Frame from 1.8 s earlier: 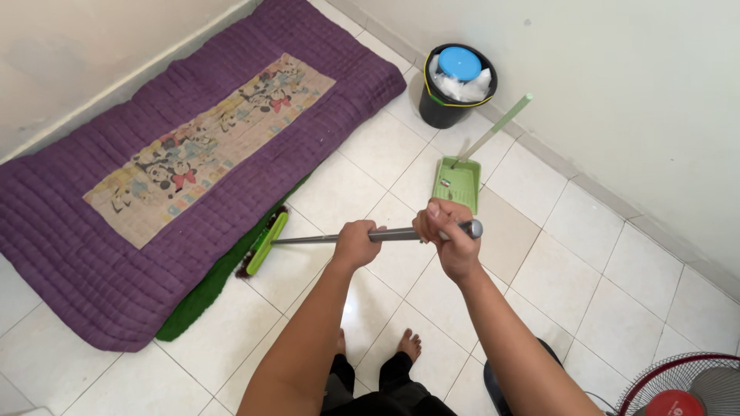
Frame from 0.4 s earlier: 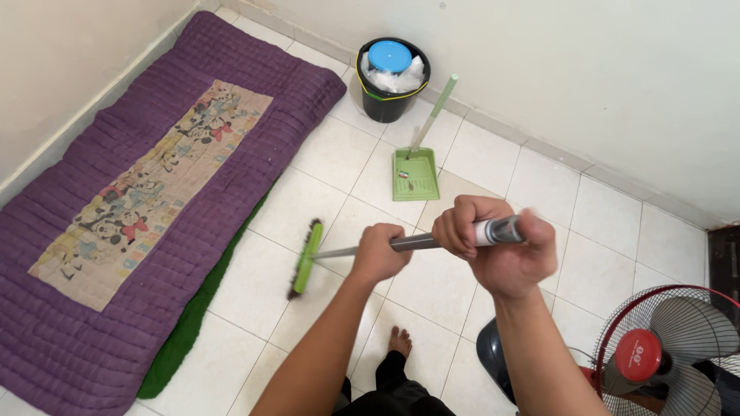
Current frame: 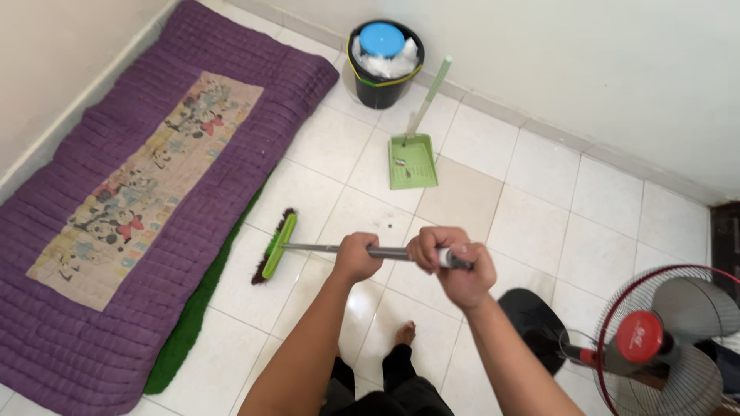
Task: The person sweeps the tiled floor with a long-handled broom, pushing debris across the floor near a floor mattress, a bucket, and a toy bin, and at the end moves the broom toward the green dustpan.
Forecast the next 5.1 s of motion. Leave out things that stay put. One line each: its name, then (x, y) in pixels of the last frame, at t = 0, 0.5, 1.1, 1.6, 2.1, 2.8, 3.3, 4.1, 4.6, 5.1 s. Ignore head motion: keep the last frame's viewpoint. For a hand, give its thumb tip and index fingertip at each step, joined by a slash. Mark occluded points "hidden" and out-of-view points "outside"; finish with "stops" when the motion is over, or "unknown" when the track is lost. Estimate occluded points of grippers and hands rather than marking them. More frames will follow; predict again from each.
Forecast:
green broom with long grey handle: (382, 252) (451, 263) (444, 231) (464, 232) (497, 233) (471, 231) (488, 226) (583, 250) (551, 158) (557, 121)
left hand: (378, 251)/(372, 253) (457, 264)/(449, 270) (442, 233)/(438, 237) (455, 242)/(449, 239) (501, 238)/(483, 243) (473, 233)/(465, 243) (483, 220)/(471, 233) (587, 265)/(560, 269) (555, 168)/(527, 186) (562, 150)/(529, 156)
right hand: (460, 249)/(442, 262) (537, 255)/(518, 274) (588, 246)/(535, 261) (567, 239)/(530, 249) (669, 254)/(584, 260) (591, 197)/(557, 236) (578, 228)/(563, 255) outside/(696, 262) (696, 126)/(643, 162) outside/(673, 80)

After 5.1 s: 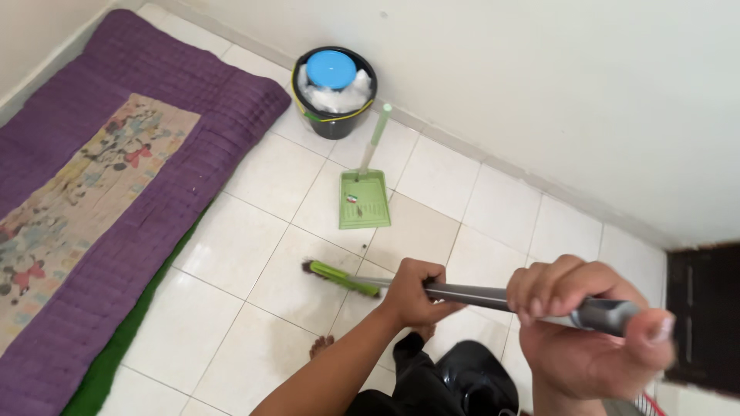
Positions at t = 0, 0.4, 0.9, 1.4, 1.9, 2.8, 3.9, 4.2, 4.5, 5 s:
green broom with long grey handle: (445, 291) (431, 243) (417, 237) (423, 248) (410, 244) (456, 165) (499, 214) (530, 212) (546, 221) (510, 210)
left hand: (465, 304)/(432, 299) (435, 249)/(421, 251) (402, 224)/(394, 239) (438, 231)/(418, 248) (414, 223)/(406, 242) (438, 180)/(431, 187) (473, 202)/(460, 215) (499, 197)/(486, 209) (506, 207)/(497, 220) (463, 212)/(464, 224)
right hand: (649, 309)/(565, 309) (547, 201)/(536, 218) (497, 198)/(494, 213) (491, 182)/(485, 205) (484, 166)/(482, 193) (522, 98)/(531, 109) (577, 173)/(589, 173) (621, 161)/(630, 166) (658, 172)/(661, 167) (603, 147)/(603, 145)

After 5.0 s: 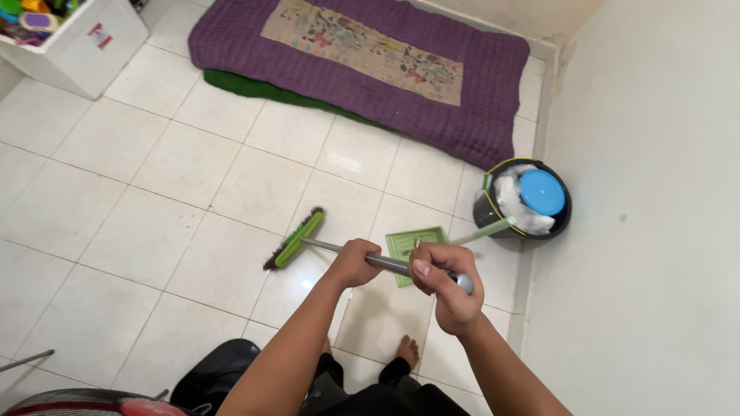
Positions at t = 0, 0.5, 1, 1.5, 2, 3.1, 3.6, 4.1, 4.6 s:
green broom with long grey handle: (375, 260) (449, 261) (431, 251) (410, 254) (415, 255) (469, 254) (475, 246) (442, 230) (434, 221)
left hand: (383, 261)/(371, 264) (456, 268)/(449, 269) (435, 256)/(427, 257) (413, 254)/(409, 257) (416, 252)/(411, 257) (463, 255)/(454, 264) (464, 245)/(462, 252) (445, 236)/(438, 244) (433, 227)/(427, 233)
right hand: (425, 264)/(435, 284) (516, 235)/(521, 260) (616, 227)/(525, 263) (528, 232)/(478, 244) (521, 227)/(486, 245) (573, 216)/(531, 242) (591, 211)/(547, 234) (508, 180)/(484, 208) (585, 170)/(528, 198)

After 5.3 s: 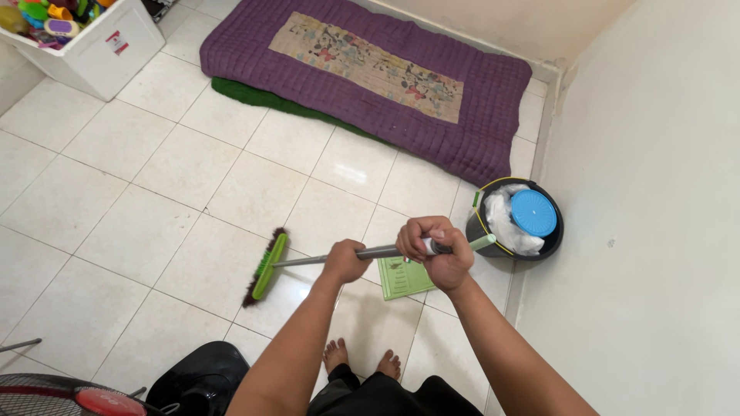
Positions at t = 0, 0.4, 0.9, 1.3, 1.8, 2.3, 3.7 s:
green broom with long grey handle: (364, 253) (380, 250) (389, 249) (391, 249) (409, 245) (395, 236) (379, 220)
green long-handled dustpan: (406, 276) (406, 276) (406, 276) (406, 276) (406, 276) (406, 276) (427, 267)
left hand: (371, 257)/(364, 261) (385, 254)/(382, 259) (396, 253)/(392, 258) (400, 251)/(395, 259) (423, 247)/(416, 256) (411, 243)/(402, 253) (402, 209)/(394, 231)
right hand: (438, 234)/(429, 251) (458, 221)/(447, 241) (468, 217)/(457, 238) (470, 216)/(460, 238) (467, 207)/(458, 230) (466, 206)/(455, 231) (496, 237)/(506, 226)

